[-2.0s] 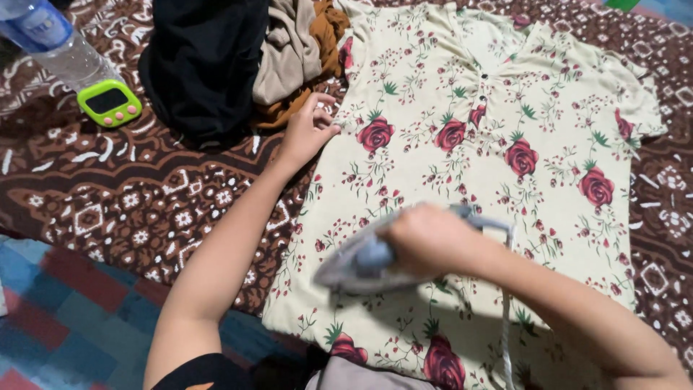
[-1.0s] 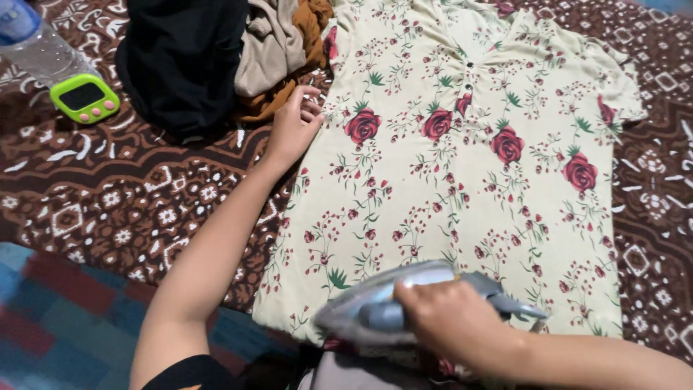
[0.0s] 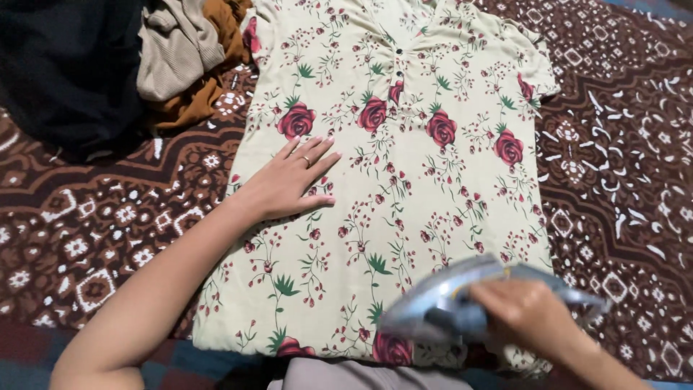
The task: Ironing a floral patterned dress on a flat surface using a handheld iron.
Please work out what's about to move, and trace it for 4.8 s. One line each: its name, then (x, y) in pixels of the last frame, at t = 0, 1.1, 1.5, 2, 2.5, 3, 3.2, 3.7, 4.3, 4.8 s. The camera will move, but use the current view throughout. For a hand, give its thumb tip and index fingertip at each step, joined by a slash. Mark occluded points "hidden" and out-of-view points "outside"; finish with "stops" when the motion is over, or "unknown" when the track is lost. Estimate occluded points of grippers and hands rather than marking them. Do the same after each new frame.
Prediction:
blue-grey clothes iron: (468, 309) (509, 336) (524, 231) (514, 145) (468, 111) (489, 71) (483, 122) (481, 144) (485, 264) (483, 125)
left hand: (336, 202)/(341, 153) (332, 204)/(340, 153) (402, 340)/(432, 287) (394, 372)/(436, 336) (392, 326)/(427, 279) (385, 318)/(425, 275) (387, 320)/(424, 275) (387, 321)/(424, 277) (384, 346)/(422, 336) (388, 349)/(421, 339)
right hand: (491, 295)/(470, 296) (530, 366)/(524, 358) (531, 204)/(541, 216) (521, 131)/(509, 120) (481, 77)/(486, 92) (507, 51)/(513, 56) (494, 108)/(489, 112) (500, 128)/(503, 122) (500, 272)/(483, 246) (495, 86)/(503, 101)

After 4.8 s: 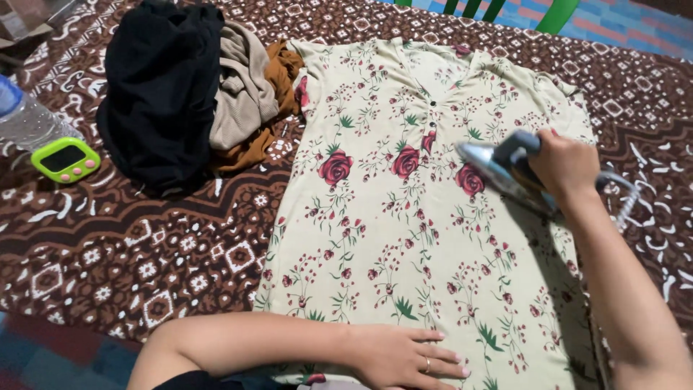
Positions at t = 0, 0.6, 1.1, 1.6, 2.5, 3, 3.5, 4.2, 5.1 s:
blue-grey clothes iron: (520, 173) (511, 144) (507, 136) (501, 275) (519, 124) (508, 243) (504, 215) (526, 234) (534, 146)
left hand: outside/(449, 388) (418, 389)/outside outside outside/(450, 386) outside outside/(452, 387) outside outside/(449, 381) outside
right hand: (532, 137)/(541, 151) (531, 126)/(527, 116) (522, 118)/(531, 114) (512, 285)/(491, 268) (544, 102)/(551, 99) (513, 235)/(502, 234) (519, 181)/(527, 196) (542, 218)/(540, 221) (556, 127)/(565, 126)

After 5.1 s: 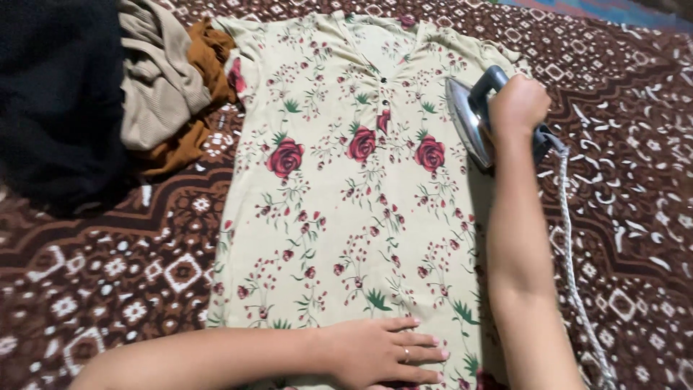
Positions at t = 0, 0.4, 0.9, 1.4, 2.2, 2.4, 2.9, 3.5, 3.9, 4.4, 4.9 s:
blue-grey clothes iron: (487, 117) (470, 239) (460, 189) (467, 112) (399, 225) (367, 161) (367, 262) (491, 223) (460, 251) (435, 271) (504, 237)
left hand: outside/(439, 380) outside/(434, 376) outside/(430, 372) (394, 384)/(433, 379) outside/(433, 379) (403, 389)/(437, 383) (403, 385)/(414, 366) (245, 144)/(226, 139) (242, 139)/(236, 129) (252, 153)/(234, 109) (252, 158)/(247, 104)
right hand: (506, 95)/(514, 93) (481, 235)/(461, 230) (457, 153)/(478, 169) (486, 94)/(489, 99) (413, 197)/(415, 203) (377, 127)/(375, 133) (379, 248)/(364, 239) (514, 206)/(508, 203) (476, 239)/(464, 227) (450, 269)/(436, 243) (518, 228)/(503, 212)

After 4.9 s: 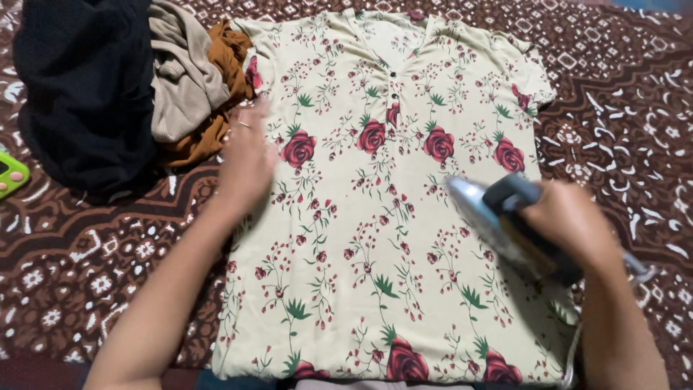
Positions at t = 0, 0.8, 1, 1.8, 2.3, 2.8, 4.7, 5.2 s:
blue-grey clothes iron: (514, 225) (488, 220) (524, 214) (504, 131) (450, 173) (478, 142) hidden hidden
left hand: (269, 150)/(265, 99) (378, 240)/(384, 202) (376, 242)/(382, 204) (374, 243)/(382, 202) (375, 246)/(378, 202) (380, 265)/(389, 223) (272, 148)/(255, 118) (286, 91)/(256, 56)
right hand: (529, 216)/(514, 202) (511, 215)/(507, 192) (539, 206)/(533, 187) (532, 116)/(533, 120) (463, 152)/(464, 140) (493, 123)/(493, 119) unknown

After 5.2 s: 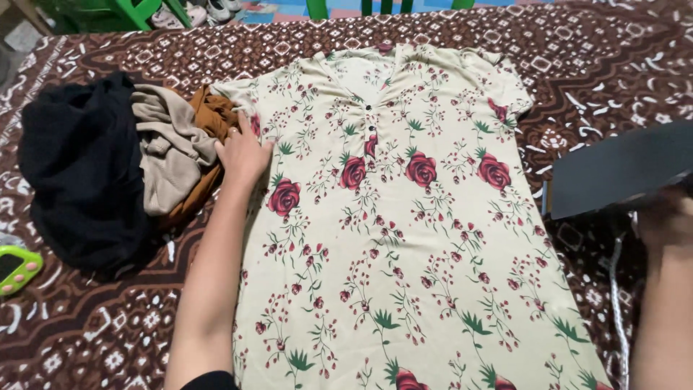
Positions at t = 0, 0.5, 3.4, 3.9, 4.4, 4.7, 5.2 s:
cream rose-print dress: (388, 225) (394, 219) (420, 209) (382, 121) (382, 121) (382, 110) (371, 83)
left hand: (273, 140)/(240, 113) (267, 94)/(251, 93) (190, 149)/(220, 144) (273, 127)/(256, 123) (340, 242)/(334, 211) (340, 193)/(340, 189) (237, 150)/(242, 148)

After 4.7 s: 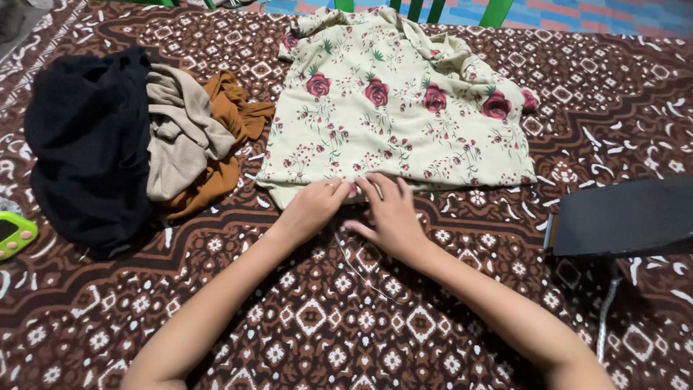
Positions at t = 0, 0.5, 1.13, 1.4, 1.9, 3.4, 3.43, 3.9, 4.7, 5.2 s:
cream rose-print dress: (396, 119) (389, 92) (393, 188) (399, 185) (397, 227) (381, 215) (382, 215) (396, 221) (405, 220) (392, 217)
left hand: (342, 195)/(343, 191) (246, 140)/(252, 139) (218, 291)/(243, 262) (203, 262)/(217, 247) (155, 361)/(196, 350) (381, 347)/(399, 297) (380, 348)/(400, 299) (377, 330)/(399, 304) (379, 323)/(398, 305) (380, 345)/(398, 304)
right hand: (354, 227)/(356, 180) (514, 100)/(513, 84) (626, 320)/(557, 256) (638, 292)/(603, 248) (644, 381)/(607, 332) (442, 97)/(440, 105) (442, 91)/(442, 101) (468, 42)/(474, 35) (567, 63)/(561, 46) (439, 112)/(443, 93)

